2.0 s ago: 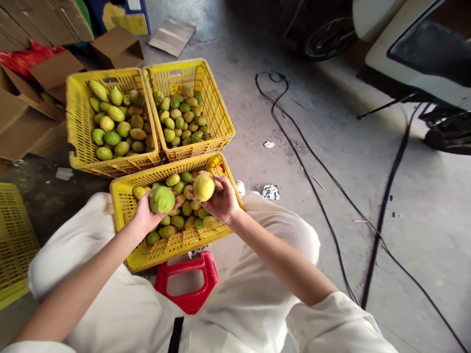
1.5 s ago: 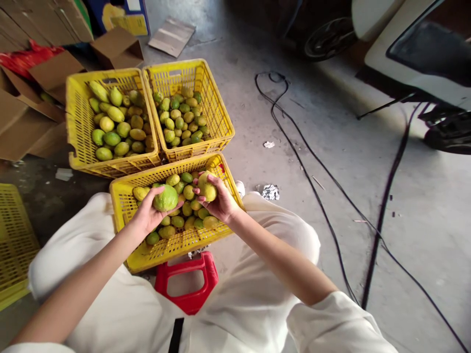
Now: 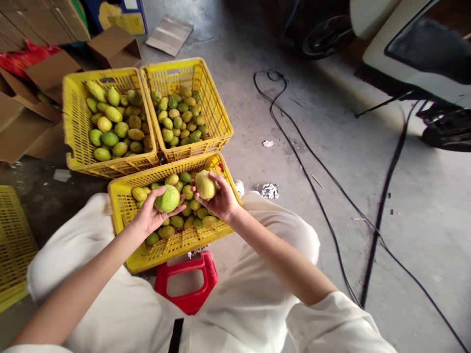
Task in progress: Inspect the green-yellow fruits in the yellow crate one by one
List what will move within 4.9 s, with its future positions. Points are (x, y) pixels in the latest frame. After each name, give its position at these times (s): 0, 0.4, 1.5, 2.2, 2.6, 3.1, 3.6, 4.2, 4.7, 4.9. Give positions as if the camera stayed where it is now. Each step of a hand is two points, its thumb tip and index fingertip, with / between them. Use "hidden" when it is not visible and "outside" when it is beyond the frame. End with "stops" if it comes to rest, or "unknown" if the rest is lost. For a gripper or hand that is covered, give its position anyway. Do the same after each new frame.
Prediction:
large green fruit: (167, 199) (169, 198) (160, 187) (158, 190) (165, 192) stops
yellow oval fruit: (205, 185) (208, 183) (200, 184) (203, 186) (204, 184) (202, 184) (207, 181) (217, 178) (211, 177) (207, 176)
left hand: (166, 188)/(171, 183) (163, 185)/(173, 184) (154, 179)/(166, 178) (151, 181)/(163, 181) (160, 183)/(169, 178) (161, 181)/(171, 183) (159, 183)/(172, 179) (166, 189)/(170, 186) (162, 183)/(171, 178) (162, 183)/(172, 178)
right hand: (206, 172)/(201, 174) (206, 170)/(201, 172) (201, 174)/(195, 176) (201, 175)/(198, 175) (202, 173)/(194, 173) (205, 175)/(198, 172) (206, 168)/(205, 171) (216, 161)/(210, 164) (215, 166)/(205, 164) (210, 171)/(205, 164)

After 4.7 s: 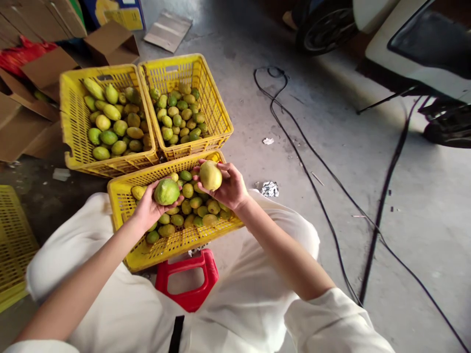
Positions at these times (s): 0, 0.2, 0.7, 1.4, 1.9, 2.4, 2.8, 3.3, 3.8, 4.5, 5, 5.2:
right hand: (215, 164)/(205, 162) (210, 170)/(205, 163) (212, 163)/(205, 162) (205, 163)/(199, 160) (207, 165)/(205, 166) (213, 161)/(208, 161) (211, 165)/(208, 161) (203, 170)/(202, 167) (208, 166)/(202, 165) (207, 164)/(203, 162) stops

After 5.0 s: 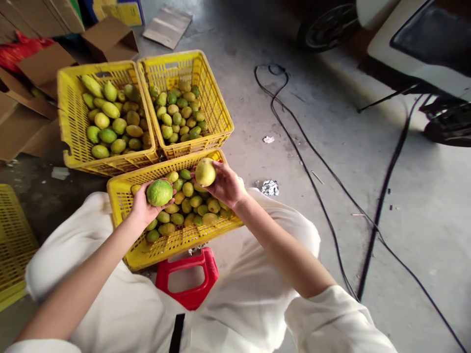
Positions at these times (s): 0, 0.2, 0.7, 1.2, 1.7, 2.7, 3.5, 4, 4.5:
left hand: (154, 182)/(166, 176) (154, 179)/(165, 177) (161, 183)/(162, 180) (156, 182)/(160, 181) (160, 178)/(167, 179) (148, 176)/(155, 176) (151, 175)/(158, 170) (148, 176)/(159, 168) (148, 171)/(161, 170)

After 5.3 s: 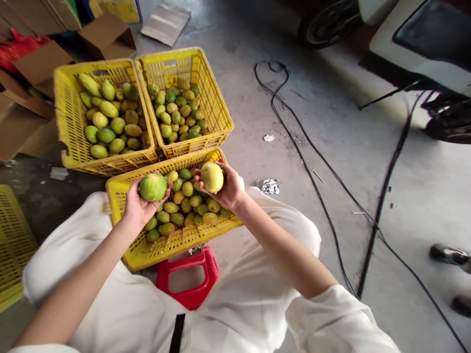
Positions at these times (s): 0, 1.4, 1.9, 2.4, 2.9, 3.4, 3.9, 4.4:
yellow oval fruit: (212, 177) (206, 181) (211, 184) (194, 177) (204, 184) (207, 183) (200, 178) (194, 183)
left hand: (145, 176)/(156, 171) (145, 174)/(158, 175) (149, 176)/(149, 175) (152, 176)/(162, 173) (163, 185)/(160, 171) (156, 180)/(162, 178) (150, 176)/(155, 176) (152, 182)/(165, 175)
right hand: (212, 162)/(205, 163) (213, 168)/(204, 165) (208, 165)/(205, 172) (198, 171)/(195, 167) (201, 168)/(194, 171) (204, 168)/(200, 169) (205, 164)/(198, 165) (198, 173)/(189, 168)

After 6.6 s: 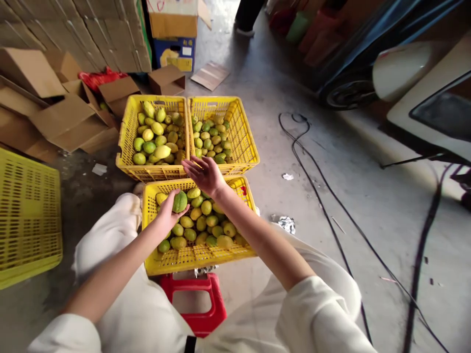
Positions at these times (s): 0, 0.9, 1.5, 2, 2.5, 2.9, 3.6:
large green fruit: (180, 202) (197, 201) hidden hidden (158, 186) (159, 186) (150, 155)
left hand: (180, 190)/(177, 192) (199, 191)/(197, 193) unknown
right hand: (199, 159)/(193, 159) (240, 204)/(241, 200) (235, 205)/(235, 203) (210, 202)/(213, 203) (146, 146)/(151, 134) (150, 149)/(148, 142) (193, 147)/(195, 138)

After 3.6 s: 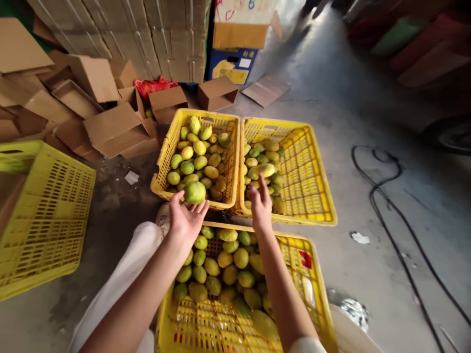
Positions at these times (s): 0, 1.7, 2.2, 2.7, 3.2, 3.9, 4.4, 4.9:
large green fruit: (194, 193) (215, 240) (210, 232) (210, 232) hidden hidden hidden hidden
large pale yellow-green fruit: hidden hidden (189, 229) (193, 234) (202, 250) (220, 285) (218, 269) (216, 267)
large yellow-green oval fruit: hidden (289, 315) (321, 312) (321, 306) outside (299, 315) (312, 310) (346, 330)
left hand: (182, 191)/(187, 190) (218, 241)/(215, 237) (204, 248)/(209, 242) (215, 248)/(209, 244) unknown
right hand: (248, 188)/(251, 174) (274, 288)/(276, 289) (309, 279)/(306, 285) (312, 273)/(308, 281) (342, 309)/(332, 315) (311, 292)/(288, 283) (326, 294)/(297, 274) (359, 315)/(326, 278)

